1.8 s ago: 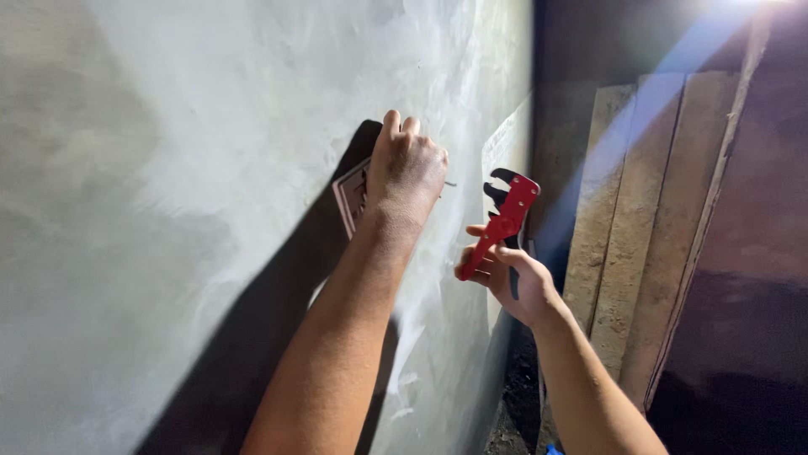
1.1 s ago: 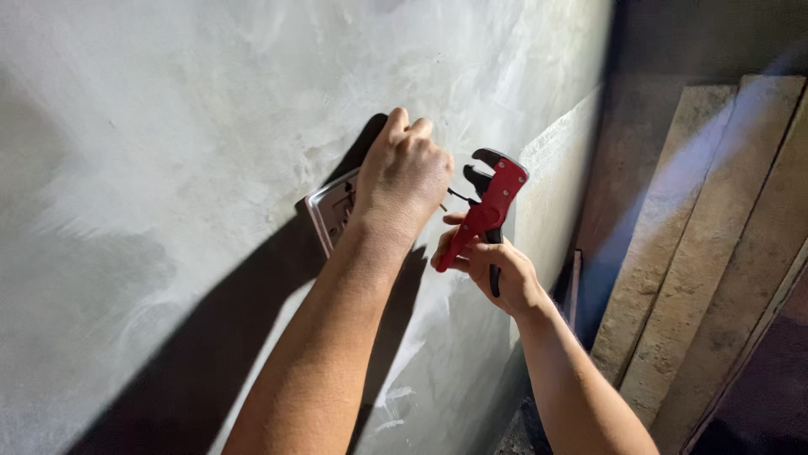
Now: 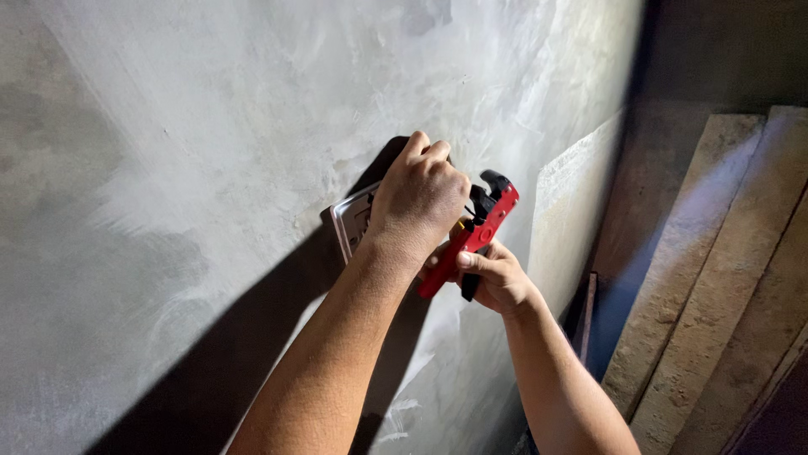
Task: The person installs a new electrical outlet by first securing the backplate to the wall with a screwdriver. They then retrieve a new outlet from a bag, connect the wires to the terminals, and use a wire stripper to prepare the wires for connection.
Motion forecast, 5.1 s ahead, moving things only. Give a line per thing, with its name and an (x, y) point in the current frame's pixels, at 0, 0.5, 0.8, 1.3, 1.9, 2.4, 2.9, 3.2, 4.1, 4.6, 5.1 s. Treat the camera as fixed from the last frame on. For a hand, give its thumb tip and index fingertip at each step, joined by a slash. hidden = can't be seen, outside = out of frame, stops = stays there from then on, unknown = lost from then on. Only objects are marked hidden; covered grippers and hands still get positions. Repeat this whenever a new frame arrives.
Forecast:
red and black wire stripper: (481, 231) (475, 230) (478, 229) (483, 232) (480, 230) (551, 227) (510, 204) (512, 209) (500, 197) (519, 200) (511, 202)
left hand: (451, 198)/(438, 205) (446, 196)/(439, 206) (448, 189)/(442, 201) (452, 193)/(450, 198) (451, 184)/(445, 197) (449, 174)/(442, 195) (453, 195)/(436, 199) (459, 186)/(444, 196) (451, 187)/(433, 197) (446, 187)/(429, 205) (451, 194)/(431, 208)
right hand: (466, 257)/(447, 239) (455, 242)/(445, 241) (462, 243)/(440, 227) (462, 240)/(441, 222) (451, 247)/(444, 229) (498, 235)/(514, 217) (471, 213)/(479, 207) stops

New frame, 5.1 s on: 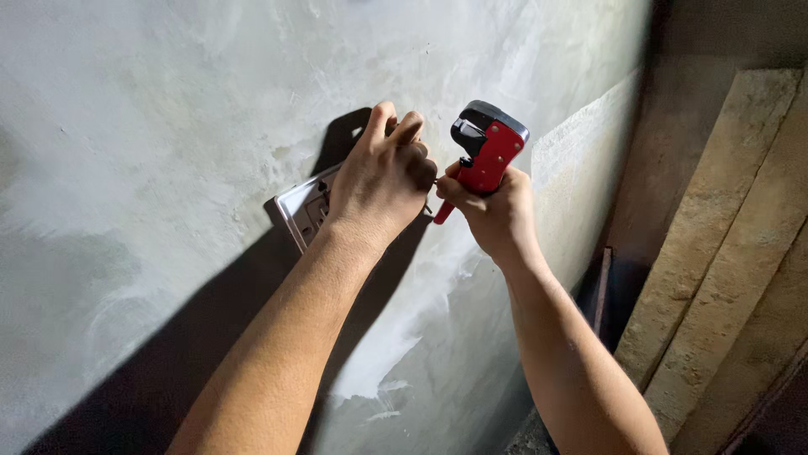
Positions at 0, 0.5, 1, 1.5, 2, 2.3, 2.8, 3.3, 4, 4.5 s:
red and black wire stripper: (482, 173) (481, 177) (483, 165) (466, 158) (470, 158) (467, 158) (484, 217) (466, 225) stops
black and yellow electrical wires: (432, 191) (431, 191) (416, 178) (424, 188) (425, 175) (424, 171) (427, 187) (430, 187) stops
left hand: (419, 168)/(399, 185) (428, 170)/(416, 179) (413, 112)/(403, 116) (372, 168)/(372, 160) (392, 156)/(388, 171) (400, 175)/(390, 173) (400, 161)/(402, 174) (411, 156)/(406, 179) (413, 153)/(411, 171) (411, 156)/(409, 167)
right hand: (443, 183)/(446, 182) (437, 190)/(441, 191) (442, 180)/(442, 183) (437, 176)/(440, 174) (434, 171)/(438, 168) (433, 172)/(437, 171) (470, 222)/(458, 223) (453, 229)/(443, 231) (445, 230)/(439, 238) (445, 231)/(439, 240)

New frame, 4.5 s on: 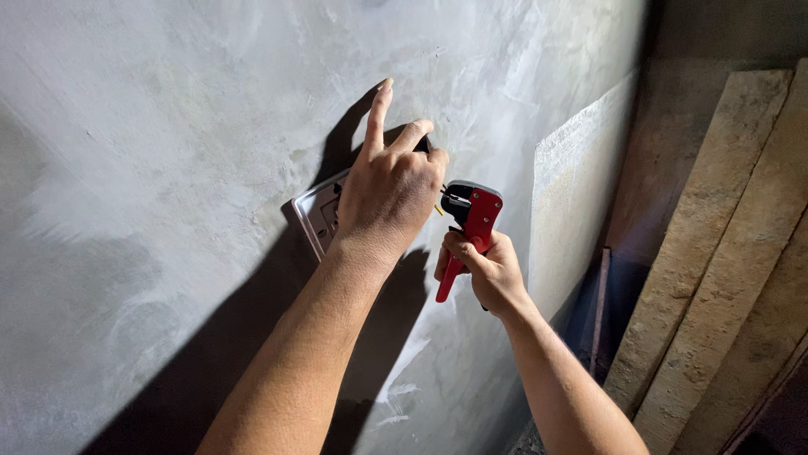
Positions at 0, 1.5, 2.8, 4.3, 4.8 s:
left hand: (423, 160)/(420, 172) (420, 154)/(418, 177) (424, 146)/(434, 135) stops
right hand: (454, 236)/(448, 245) (467, 227)/(469, 215) (447, 239)/(435, 243) (446, 238)/(432, 247) (445, 235)/(428, 251)

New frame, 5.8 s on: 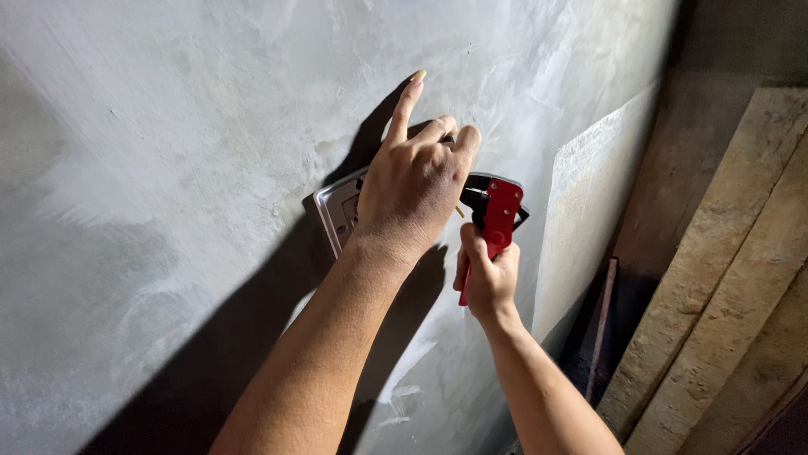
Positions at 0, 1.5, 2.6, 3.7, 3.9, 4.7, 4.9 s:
red and black wire stripper: (494, 235) (493, 239) (491, 238) (484, 238) stops
left hand: (445, 140)/(460, 133) (447, 148)/(456, 153) (438, 158)/(436, 174) (440, 158)/(432, 179) stops
right hand: (468, 230)/(460, 261) (471, 235)/(459, 248) (473, 249)/(461, 248) (464, 239)/(452, 256) (463, 238)/(454, 258) (460, 239)/(446, 250) (464, 235)/(447, 258)

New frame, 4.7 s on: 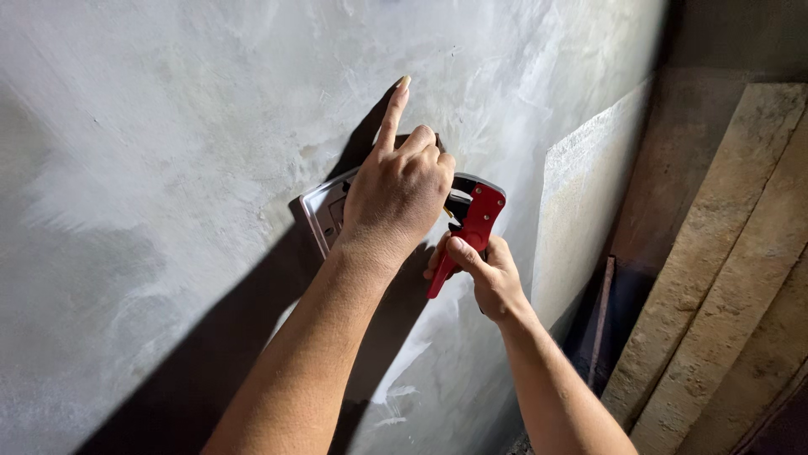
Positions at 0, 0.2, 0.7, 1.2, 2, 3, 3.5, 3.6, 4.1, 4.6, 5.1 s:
red and black wire stripper: (471, 235) (476, 232) (479, 234) (477, 232) (472, 231) (479, 235) (478, 229) (478, 227) (478, 234) (480, 229) (508, 237)
black and yellow electrical wires: (449, 207) (450, 203) (451, 205) (453, 206) (452, 210) (450, 206) (449, 206) (449, 205) (448, 208) (448, 194) (457, 193)
left hand: (429, 156)/(421, 182) (430, 157)/(422, 182) (429, 159)/(422, 183) (431, 157)/(422, 181) (432, 150)/(431, 167) (429, 153)/(431, 167) (430, 149)/(439, 145) (427, 150)/(435, 148) (426, 154)/(437, 146) (422, 154)/(434, 147) (452, 188)/(440, 182)
right hand: (453, 239)/(440, 249) (457, 235)/(442, 257) (463, 235)/(449, 259) (459, 234)/(443, 251) (464, 232)/(438, 247) (467, 234)/(453, 255) (467, 238)/(450, 244) (465, 234)/(449, 245) (463, 231)/(450, 252) (470, 240)/(449, 244) (494, 244)/(474, 242)

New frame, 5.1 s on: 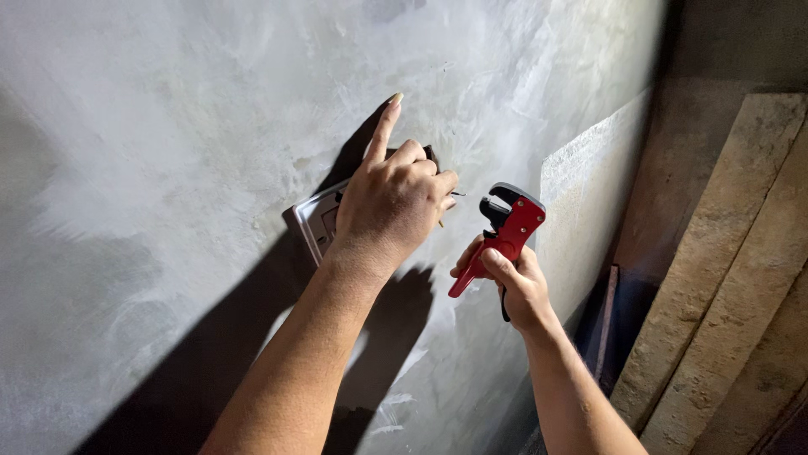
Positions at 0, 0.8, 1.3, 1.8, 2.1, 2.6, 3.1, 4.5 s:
red and black wire stripper: (502, 244) (501, 200) (498, 196) (495, 192) (493, 185) (494, 193) (498, 196) (500, 200)
left hand: (446, 197)/(434, 191) (422, 167)/(433, 175) (415, 168)/(429, 176) (424, 167)/(426, 172) (425, 172)/(431, 172) (435, 185)/(431, 198) (433, 187)/(428, 206) (443, 200)/(439, 208)
right hand: (489, 251)/(470, 250) (452, 212)/(456, 200) (447, 206)/(454, 196) (447, 201)/(453, 192) (441, 201)/(448, 196) (453, 203)/(453, 194) (455, 205)/(458, 201) (458, 211)/(464, 207)

